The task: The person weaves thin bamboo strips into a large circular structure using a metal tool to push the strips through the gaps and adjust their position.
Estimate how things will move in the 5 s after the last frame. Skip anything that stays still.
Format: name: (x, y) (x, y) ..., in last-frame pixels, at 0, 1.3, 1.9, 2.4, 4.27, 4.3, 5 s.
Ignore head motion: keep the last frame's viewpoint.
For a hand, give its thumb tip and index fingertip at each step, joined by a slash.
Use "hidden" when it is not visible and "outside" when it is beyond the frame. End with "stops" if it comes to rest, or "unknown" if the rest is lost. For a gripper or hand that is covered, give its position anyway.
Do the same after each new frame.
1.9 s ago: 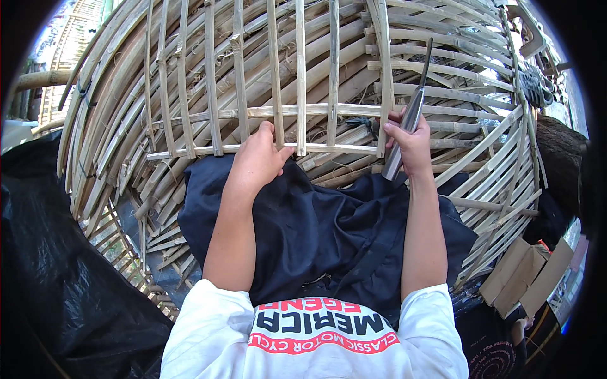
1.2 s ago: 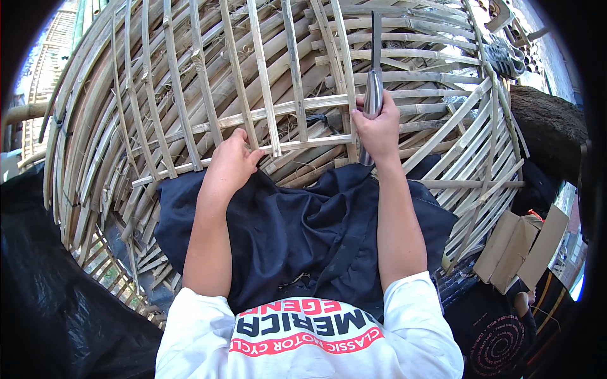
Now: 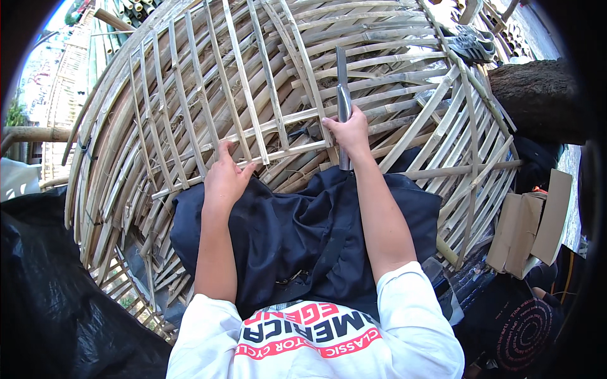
metal-handled knife: (343, 102) (304, 245) (337, 243) (324, 234) (319, 225) (316, 224) (297, 205)
left hand: (252, 166)/(228, 146) (315, 289)/(304, 285) (321, 277)/(323, 262) (319, 273)/(318, 261) (320, 264)/(319, 253) (320, 264)/(317, 255) (320, 252)/(315, 235)
right hand: (325, 120)/(338, 114) (454, 269)/(457, 265) (426, 267)/(429, 263) (424, 267)/(428, 263) (453, 231)/(454, 233) (441, 231)/(444, 232) (294, 246)/(290, 243)

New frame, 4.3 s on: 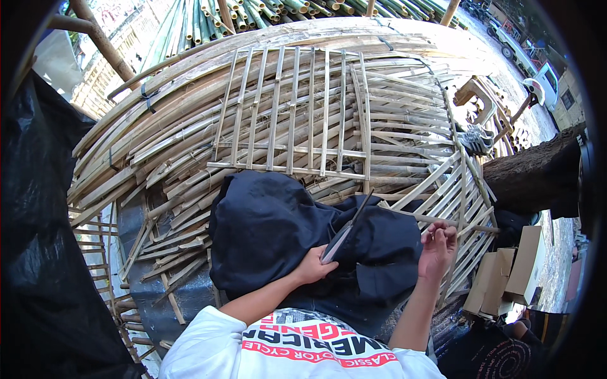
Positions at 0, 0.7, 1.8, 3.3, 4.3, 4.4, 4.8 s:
metal-handled knife: (345, 230) (341, 207) (370, 204) (387, 203) (390, 181) (388, 175) (385, 174)
small nail: hidden (329, 229) (351, 183) (363, 154) stops
left hand: (339, 264)/(337, 258) (345, 251)/(342, 238) (353, 187)/(352, 186) (364, 155)/(362, 154) stops
right hand: (440, 231)/(442, 232) (333, 233)/(330, 231) (353, 216)/(354, 215) (367, 222)/(370, 214) (386, 190)/(385, 185) (389, 183)/(385, 180) (386, 181)/(375, 180)

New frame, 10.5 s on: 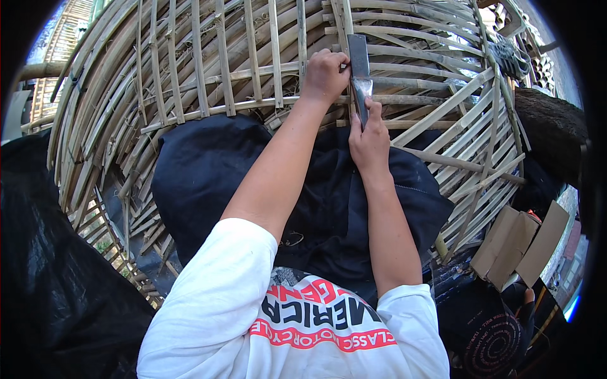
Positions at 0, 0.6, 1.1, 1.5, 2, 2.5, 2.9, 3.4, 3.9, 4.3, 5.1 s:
metal-handled knife: (362, 87) (369, 83) (363, 86) (366, 82) (364, 85) (367, 82) (380, 81) (376, 82) (369, 84) (372, 89) (371, 89)
left hand: (350, 69)/(347, 66) (353, 68)/(350, 63) (351, 67)/(348, 62) (351, 66)/(350, 61) (351, 65)/(349, 60) (353, 70)/(348, 64) (357, 66)/(350, 60) (357, 90)/(359, 38) (340, 83)/(357, 42) (337, 72)/(356, 45) unknown
right hand: (356, 114)/(368, 99) (359, 113)/(371, 97) (358, 115)/(369, 97) (360, 111)/(373, 94) (359, 114)/(370, 97) (359, 114)/(371, 97) (371, 105)/(391, 92) (366, 106)/(386, 94) (364, 111)/(378, 92) (365, 115)/(378, 97) (364, 118)/(377, 103)

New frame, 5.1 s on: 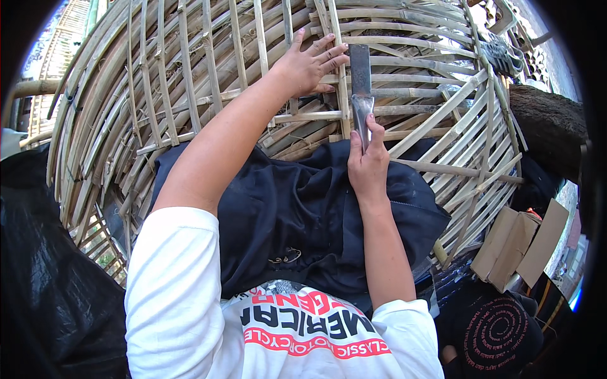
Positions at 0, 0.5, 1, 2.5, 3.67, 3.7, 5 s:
metal-handled knife: (362, 102) (375, 104) (389, 113) (376, 112) (382, 117) (385, 116) (427, 186)
right hand: (356, 132)/(369, 116) (365, 138)/(390, 123) (389, 136)/(400, 126) (382, 136)/(393, 125) (386, 139)/(398, 123) (384, 138)/(397, 122) (416, 214)/(429, 208)

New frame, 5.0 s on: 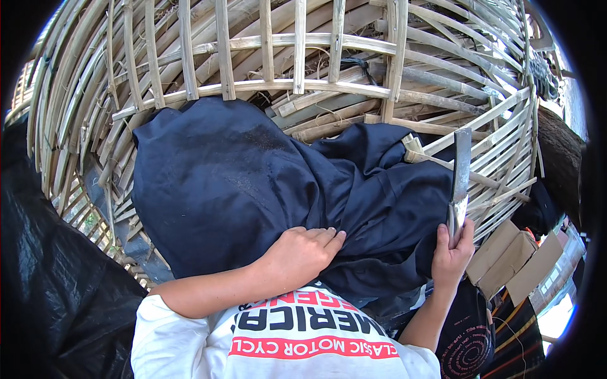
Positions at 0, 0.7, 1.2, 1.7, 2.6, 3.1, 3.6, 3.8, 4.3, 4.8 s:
metal-handled knife: (459, 197) (456, 192) (461, 188) (465, 190) (461, 138) (438, 81) (413, 64) (418, 66) (435, 79) (439, 79)
bamboo lattice panel: (262, 11) (262, 11) (262, 11) (262, 11) (262, 11) (262, 11) outside outside outside outside
left hand: (326, 253)/(338, 236) (301, 193)/(298, 185) (298, 171)/(300, 162) (312, 163)/(306, 157) (285, 172)/(284, 169) (284, 178)/(279, 174) (333, 129)/(326, 123) (335, 109)/(328, 102) (336, 98)/(329, 90) (216, 71)/(214, 71)
right hand: (442, 224)/(454, 220) (443, 218)/(454, 212) (446, 213)/(453, 208) (451, 214)/(455, 212) (427, 169)/(439, 165) (406, 91)/(415, 90) (389, 82)/(399, 83) (388, 84)/(398, 84) (407, 89)/(417, 88) (413, 91)/(421, 92)

